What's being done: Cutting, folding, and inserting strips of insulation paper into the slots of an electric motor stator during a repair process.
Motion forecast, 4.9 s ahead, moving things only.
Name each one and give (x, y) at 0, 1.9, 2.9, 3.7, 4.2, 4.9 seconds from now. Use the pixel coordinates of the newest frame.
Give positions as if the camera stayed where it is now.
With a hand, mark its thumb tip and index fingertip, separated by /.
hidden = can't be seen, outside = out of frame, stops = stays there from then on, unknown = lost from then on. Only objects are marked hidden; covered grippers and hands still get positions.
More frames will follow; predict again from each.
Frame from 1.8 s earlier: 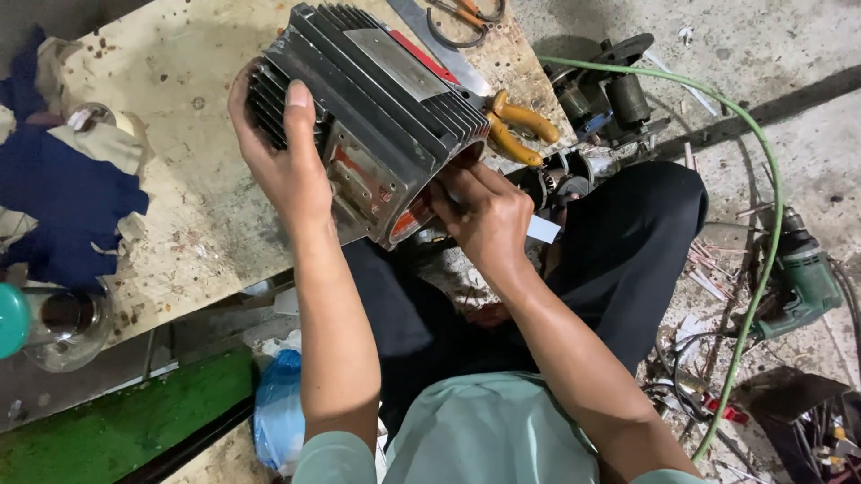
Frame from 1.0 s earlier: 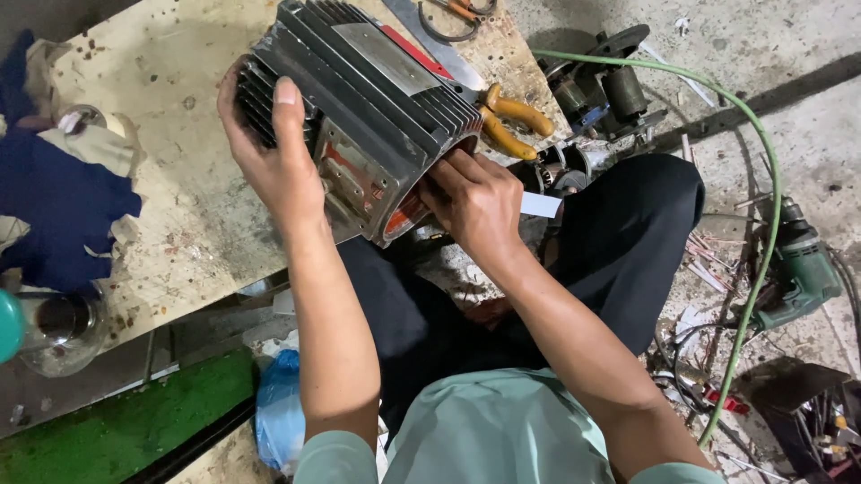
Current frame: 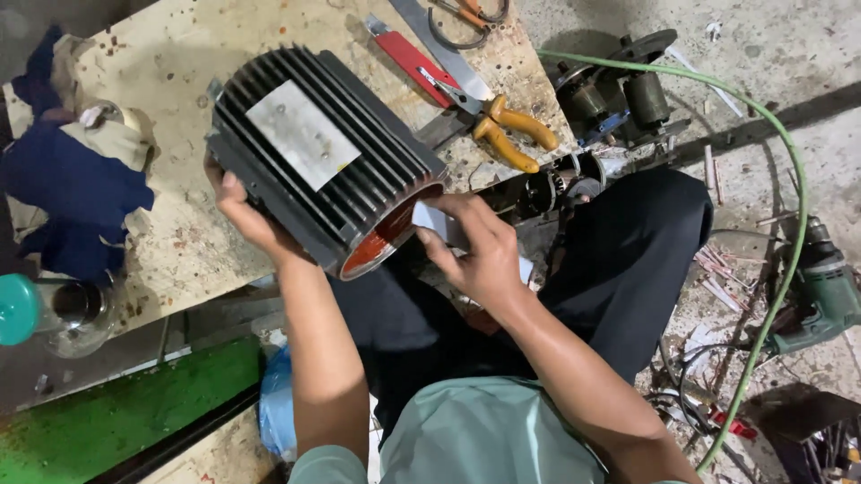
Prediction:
black finned motor stator housing: (323, 159) (328, 115) (339, 138) (337, 136) (339, 146) (341, 138)
white insulation paper strip: (444, 226) hidden (479, 243) (522, 252) (515, 302) (532, 288)
left hand: (226, 162)/(215, 131) (274, 37)/outside (251, 114)/(220, 83) (251, 122)/(214, 86) (253, 129)/(220, 95) (253, 126)/(228, 89)
right hand: (421, 228)/(427, 203) (396, 224)/(417, 118) (437, 235)/(453, 184) (418, 210)/(415, 199) (418, 221)/(414, 204) (433, 234)/(442, 233)

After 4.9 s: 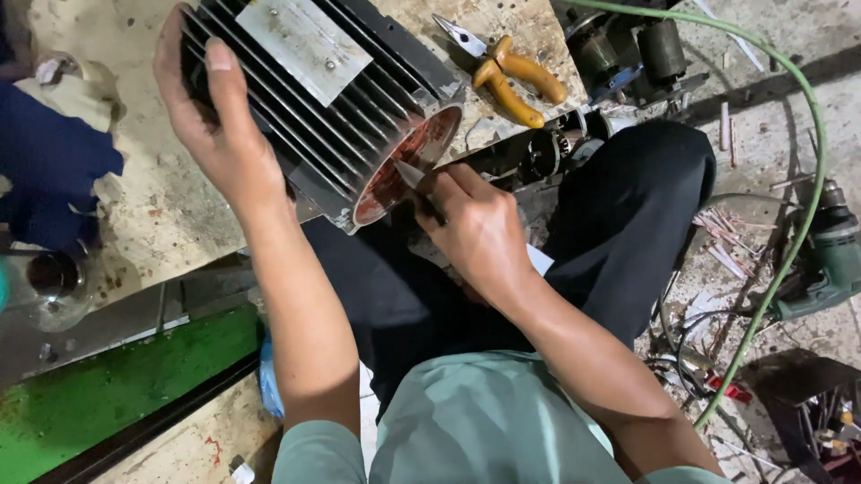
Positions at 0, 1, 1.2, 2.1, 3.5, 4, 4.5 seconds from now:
black finned motor stator housing: (320, 87) (323, 92) (314, 89) (296, 95) (328, 80) (333, 91) (333, 91)
white insulation paper strip: (535, 258) (410, 189) (412, 173) (423, 171) (398, 214) (431, 222) (421, 224)
red utility knife: hidden hidden hidden hidden hidden (608, 52) (471, 151)
left hand: (213, 70)/(180, 24) (221, 61)/(184, 16) (194, 46)/(155, 22) (190, 37)/(216, 15) (360, 177)/(281, 139) (412, 218)/(422, 184) (403, 198)/(425, 179)
right hand: (428, 200)/(438, 198) (413, 193)/(413, 179) (418, 200)/(413, 169) (422, 189)/(427, 182) outside (668, 61)/(704, 12) (519, 146)/(545, 124)

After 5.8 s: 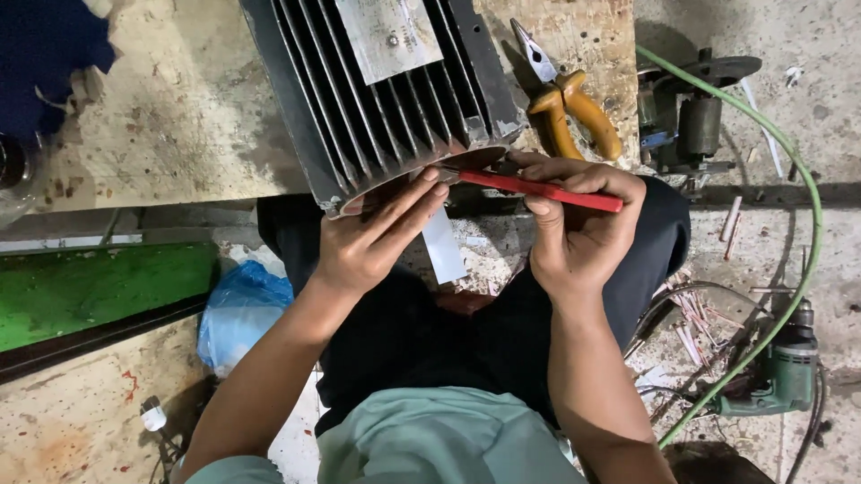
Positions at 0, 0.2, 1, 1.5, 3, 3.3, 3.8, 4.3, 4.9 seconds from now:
white insulation paper strip: (441, 242) (436, 223) (436, 223) (437, 224) (435, 230) (436, 230) (440, 233) (449, 237) (450, 246)
red utility knife: (531, 187) (544, 192) (600, 189) (555, 189) (517, 175) (520, 174) (567, 199) (476, 211) (340, 231)
left hand: (423, 204)/(448, 187) (406, 235)/(420, 221) (411, 198)/(446, 168) (409, 196)/(450, 186) (408, 198)/(442, 199) (412, 196)/(442, 198) (413, 198)/(443, 199) (424, 200)/(444, 198) (421, 208)/(451, 196)
right hand: (541, 194)/(574, 188) (551, 199)/(590, 193) (621, 198)/(656, 190) (568, 198)/(608, 192) (514, 186)/(549, 171) (517, 183)/(552, 169) (599, 178)/(634, 182) (485, 233)/(495, 187) (325, 251)/(322, 215)

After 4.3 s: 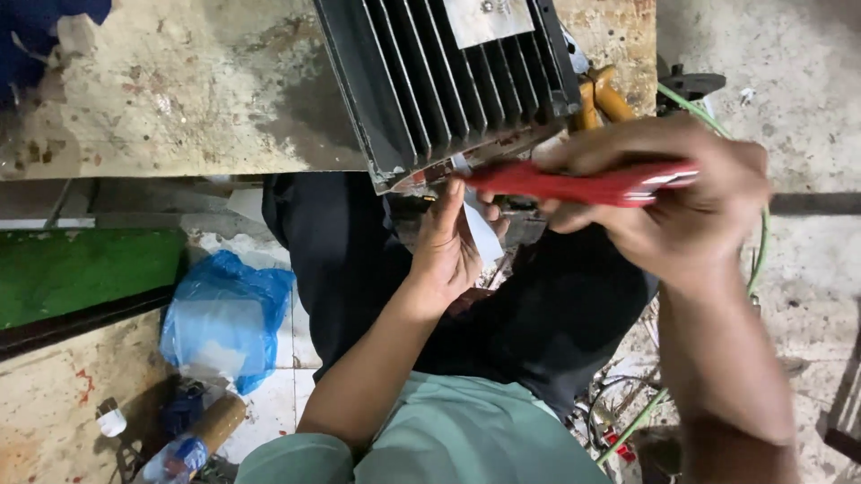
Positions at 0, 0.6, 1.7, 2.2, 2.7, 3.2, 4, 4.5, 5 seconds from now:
white insulation paper strip: (478, 222) (479, 232) (479, 233) (478, 230) (478, 230) (477, 231) (479, 231) (474, 206) (471, 205)
red utility knife: (572, 181) (442, 188) (430, 188) (424, 190) (439, 183) (428, 189) (442, 192) (627, 189) (586, 159)
right hand: (585, 202)/(591, 158) (423, 215)/(413, 179) (421, 156)/(410, 167) (413, 174)/(413, 170) (424, 214)/(407, 170) (410, 202)/(398, 168) (433, 222)/(420, 180) (675, 209)/(698, 179) (631, 162)/(632, 147)

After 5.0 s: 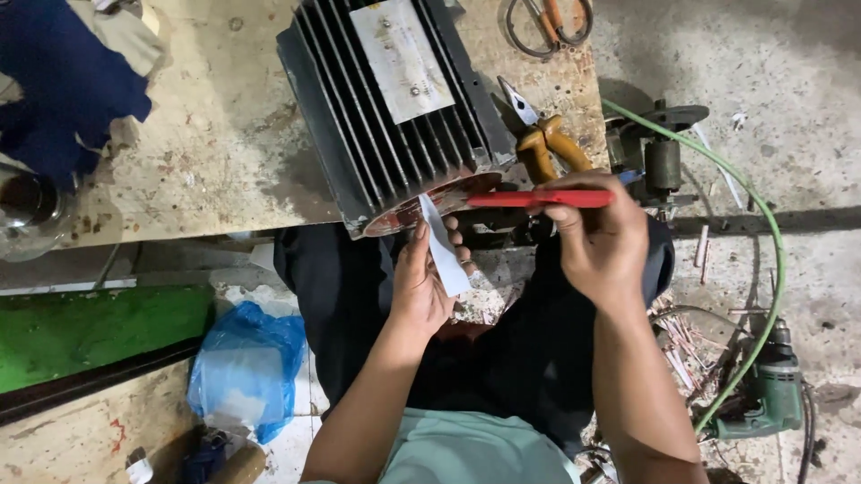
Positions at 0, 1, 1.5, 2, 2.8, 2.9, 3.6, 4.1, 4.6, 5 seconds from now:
white insulation paper strip: (441, 246) (442, 247) (440, 247) (440, 247) hidden hidden hidden (517, 168) (549, 255) (536, 251)
red utility knife: (531, 199) (516, 203) (665, 115) (521, 96) stops
left hand: (426, 225)/(454, 223) (423, 226)/(453, 223) (406, 252)/(443, 264) (269, 15)/outside outside outside (312, 10)/(330, 31) (343, 245)/(332, 233) (480, 323)/(479, 289) (482, 335)/(483, 292)
right hand: (553, 201)/(557, 188) (536, 211)/(536, 201) (676, 158)/(691, 137) (466, 227)/(495, 225) (426, 224)/(430, 217) (424, 225)/(429, 209) (415, 226)/(429, 207) (497, 317)/(494, 239) (545, 266)/(513, 275) (531, 270)/(495, 264)

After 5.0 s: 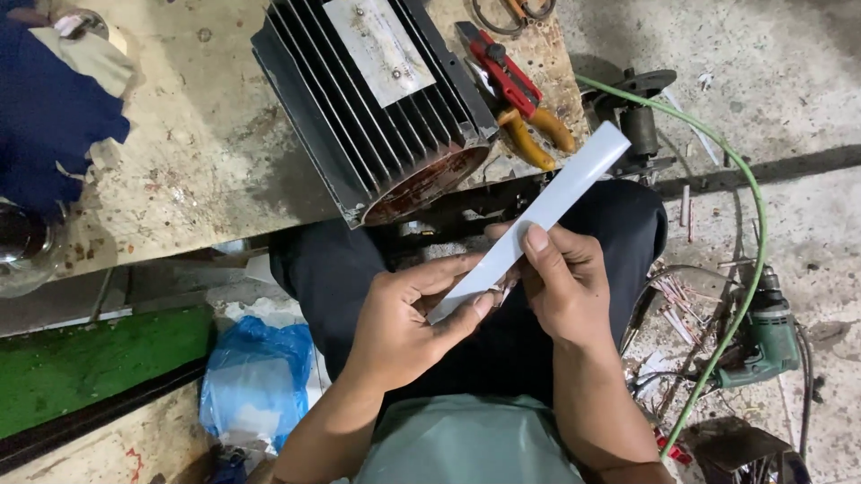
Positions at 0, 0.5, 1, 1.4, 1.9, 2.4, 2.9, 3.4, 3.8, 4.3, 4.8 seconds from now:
white insulation paper strip: (531, 222) (517, 235) (522, 226) (526, 214) (530, 220) (532, 242) (546, 239) (564, 225) (538, 256) (461, 243) (478, 237)
left hand: (493, 298)/(489, 258) (476, 300)/(480, 271) (467, 321)/(483, 284) (470, 318)/(485, 270) (469, 322)/(484, 274) (488, 270)/(487, 255) (495, 268)/(492, 252) (498, 285)/(501, 235) (533, 301)/(532, 224) (434, 257)/(464, 216) (432, 274)/(447, 240)
right hand: (531, 233)/(496, 233) (525, 226)/(519, 231) (554, 209)/(535, 217) (509, 250)/(511, 237) (505, 273)/(515, 247) (513, 262)/(514, 259) (522, 247)/(518, 261) (559, 243)/(561, 248) (543, 251)/(552, 249) (579, 89)/(559, 80) outside

